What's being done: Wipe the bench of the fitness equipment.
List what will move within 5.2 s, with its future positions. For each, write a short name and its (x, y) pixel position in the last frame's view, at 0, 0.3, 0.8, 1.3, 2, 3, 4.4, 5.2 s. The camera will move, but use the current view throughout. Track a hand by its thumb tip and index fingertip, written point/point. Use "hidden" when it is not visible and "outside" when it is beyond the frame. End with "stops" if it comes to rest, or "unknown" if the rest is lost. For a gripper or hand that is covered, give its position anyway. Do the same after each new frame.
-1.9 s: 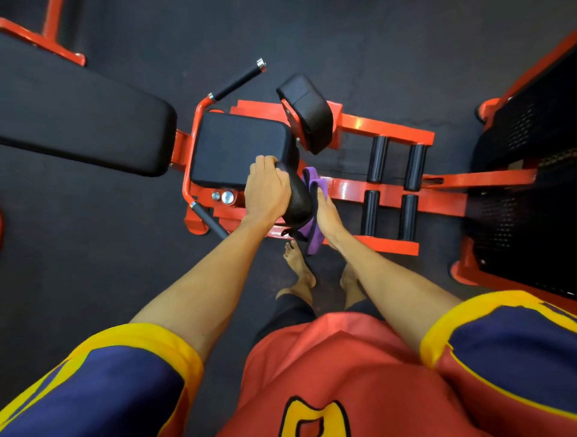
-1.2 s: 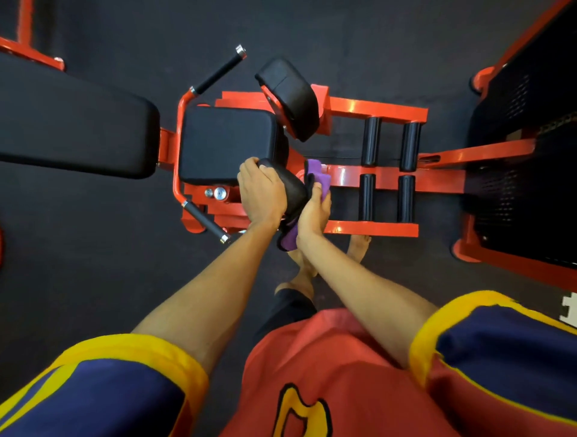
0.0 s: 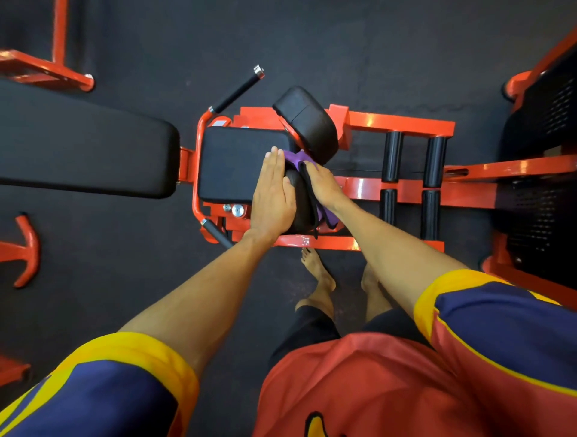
purple cloth with black trim: (309, 180) (309, 183) (323, 204) (326, 182) (296, 93) (304, 106) (316, 102) (340, 131)
left hand: (282, 180)/(276, 155) (283, 180)/(279, 157) (285, 179)/(289, 174) (282, 158)/(285, 148) (272, 128)/(277, 101) (281, 132)/(275, 110) (286, 97)/(291, 98) (283, 104)/(278, 101)
right hand: (303, 165)/(297, 165) (299, 161)/(296, 161) (316, 181)/(314, 184) (328, 179)/(332, 177) (287, 88)/(287, 83) (304, 123)/(299, 100) (308, 93)/(305, 94) (347, 121)/(341, 129)

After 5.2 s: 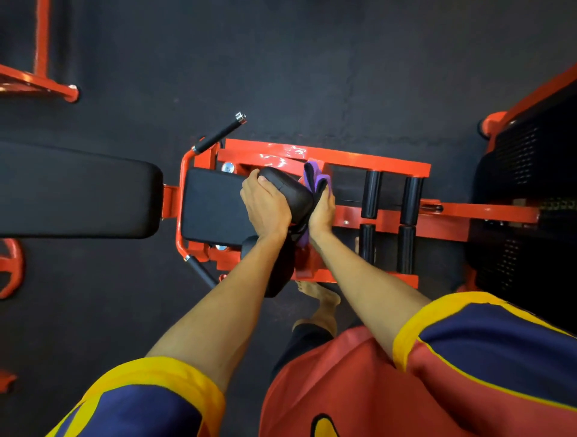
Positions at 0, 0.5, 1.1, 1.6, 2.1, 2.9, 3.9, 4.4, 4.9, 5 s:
purple cloth with black trim: (315, 191) (307, 191) (292, 170) (280, 157) (291, 157) (303, 171) (288, 196) (243, 280) (104, 387) (72, 407)
left hand: (257, 180)/(254, 171) (256, 181)/(252, 172) (261, 165)/(267, 159) (265, 158)/(259, 138) (264, 161)/(253, 138) (263, 157)/(268, 150) (249, 210)/(256, 195) (222, 268)/(211, 272) (68, 390)/(58, 408) (37, 413)/(25, 436)
right hand: (321, 185)/(317, 187) (302, 193)/(311, 184) (293, 166)/(292, 159) (280, 150)/(275, 146) (276, 140)/(275, 146) (295, 152)/(289, 159) (277, 208)/(276, 184) (232, 294)/(238, 260) (90, 396)/(89, 372) (59, 417)/(60, 396)

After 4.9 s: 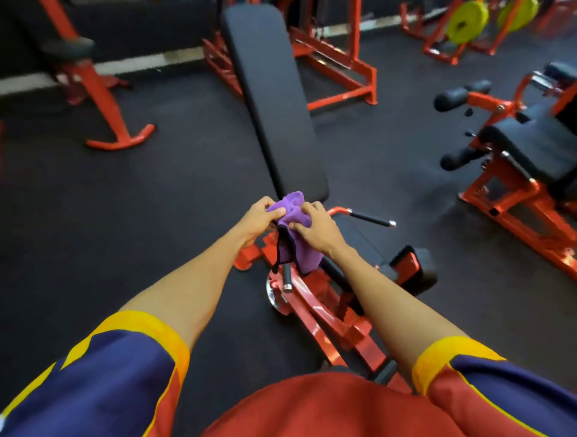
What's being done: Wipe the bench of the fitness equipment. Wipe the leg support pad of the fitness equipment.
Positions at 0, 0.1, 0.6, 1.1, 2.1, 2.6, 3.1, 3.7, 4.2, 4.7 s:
purple cloth with black trim: (296, 231) (269, 221) (176, 191) (122, 163) (153, 71) (191, 39) (246, 13) (318, 7) (367, 12) (414, 37)
left hand: (282, 213)/(274, 213) (253, 205)/(244, 205) (155, 165)/(162, 164) (111, 149)/(112, 144) (145, 63)/(140, 54) (182, 27)/(181, 19) outside outside outside (425, 20)/(427, 24)
right hand: (290, 226)/(298, 218) (263, 217)/(271, 211) (167, 169)/(180, 164) (142, 156)/(130, 141) (174, 68)/(175, 61) (208, 32)/(207, 26) (259, 6)/(264, 1) (331, 1)/outside (381, 3)/(386, 3) (422, 34)/(425, 33)

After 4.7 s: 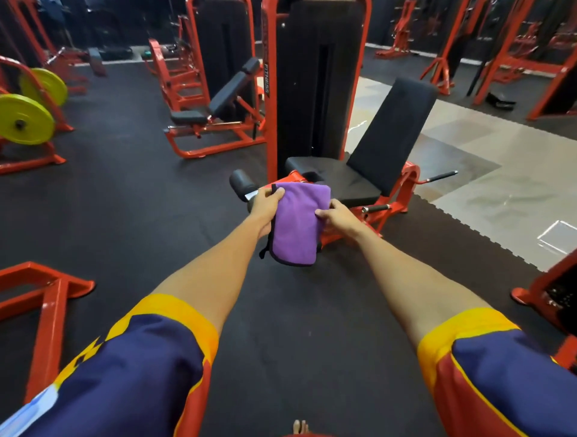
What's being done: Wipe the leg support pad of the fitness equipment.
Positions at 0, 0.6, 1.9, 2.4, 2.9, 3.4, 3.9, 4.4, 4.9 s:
purple cloth with black trim: (298, 223) (302, 213) (271, 203) (274, 205) (277, 206) (275, 203) (268, 199) stops
left hand: (284, 193)/(284, 194) (287, 202)/(286, 203) (253, 210)/(249, 209) (256, 208)/(249, 206) (254, 209)/(249, 210) (254, 208)/(248, 209) (252, 209)/(249, 212) (254, 205)/(249, 208) (252, 202)/(251, 212)
right hand: (316, 213)/(319, 209) (310, 200)/(313, 198) (265, 201)/(264, 192) (271, 208)/(268, 199) (272, 212)/(271, 202) (271, 209)/(269, 200) (262, 203)/(259, 194) (262, 199)/(258, 191) (266, 201)/(263, 194)

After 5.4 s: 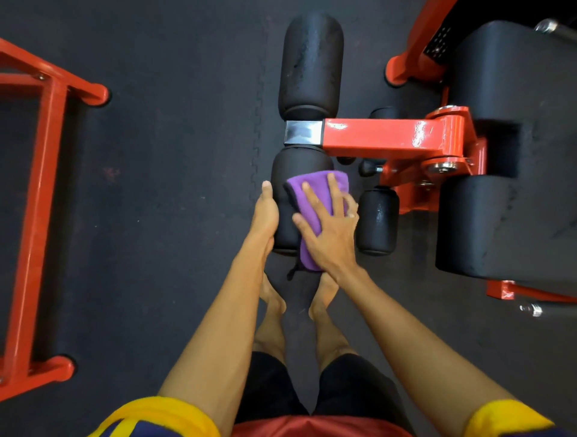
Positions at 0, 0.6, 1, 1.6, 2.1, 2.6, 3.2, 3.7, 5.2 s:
purple cloth with black trim: (318, 214) (318, 226) (313, 211) (309, 242) (308, 226) (311, 195) (312, 195) (314, 186) (371, 269)
left hand: (265, 179)/(280, 193) (266, 185)/(270, 188) (275, 186)/(280, 196) (272, 185)/(274, 188) (265, 181)/(283, 188) (274, 187)/(271, 183) (274, 197)/(268, 186) (287, 195)/(272, 189) (352, 234)/(363, 235)
right hand: (296, 215)/(306, 185) (307, 221)/(306, 193) (291, 220)/(298, 189) (293, 237)/(301, 204) (297, 222)/(298, 193) (299, 188)/(300, 160) (299, 184)/(302, 159) (297, 173)/(298, 151) (365, 253)/(374, 229)

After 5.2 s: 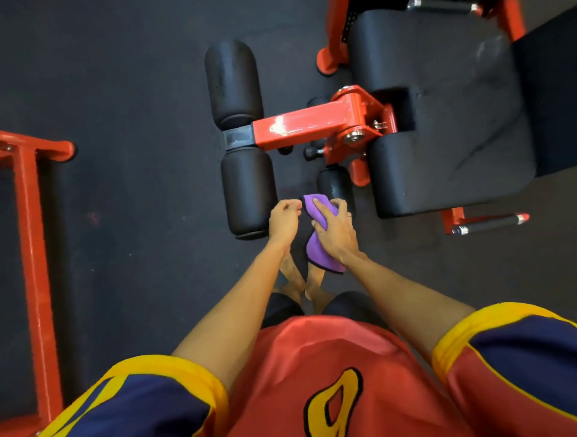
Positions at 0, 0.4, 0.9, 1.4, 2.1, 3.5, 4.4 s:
purple cloth with black trim: (323, 232) (342, 230) (338, 193) (337, 182) (341, 187) (345, 212) (341, 187)
left hand: (296, 208)/(305, 206) (314, 207)/(317, 211) (317, 190)/(324, 197) (319, 183)/(331, 188) (320, 191)/(332, 194) (308, 185)/(320, 193) (325, 183)/(330, 187)
right hand: (314, 221)/(317, 200) (338, 221)/(344, 204) (327, 196)/(336, 177) (332, 183)/(332, 169) (332, 189)/(335, 174) (342, 225)/(338, 206) (332, 189)/(330, 178)

